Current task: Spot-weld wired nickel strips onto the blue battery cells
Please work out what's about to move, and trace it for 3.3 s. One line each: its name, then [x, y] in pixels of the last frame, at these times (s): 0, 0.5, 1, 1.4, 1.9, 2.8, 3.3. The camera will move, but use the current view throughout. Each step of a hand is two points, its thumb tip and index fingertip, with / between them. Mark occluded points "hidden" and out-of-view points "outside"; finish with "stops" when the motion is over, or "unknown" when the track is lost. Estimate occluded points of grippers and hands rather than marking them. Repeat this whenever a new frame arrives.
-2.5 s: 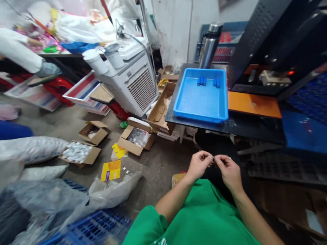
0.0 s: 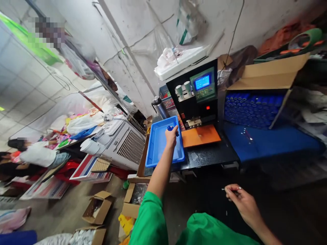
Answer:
bunch of blue battery cells: [170, 129] [182, 125] [183, 124] [183, 125] [182, 128] [188, 128] [189, 128]
small wired nickel strip: [224, 189] [231, 193] [232, 190] [232, 189] [230, 188] [225, 163] [204, 126]
left hand: [177, 125]/[175, 129] [187, 123]/[185, 124] [190, 123]/[185, 123] [188, 123]/[184, 122] [186, 127]/[178, 126] [200, 132]/[198, 133] [199, 132]/[200, 131]
right hand: [225, 188]/[225, 191] [233, 193]/[231, 195] [234, 190]/[231, 193] [234, 188]/[232, 191] [232, 187]/[230, 190] [227, 162]/[227, 165] [204, 124]/[205, 127]

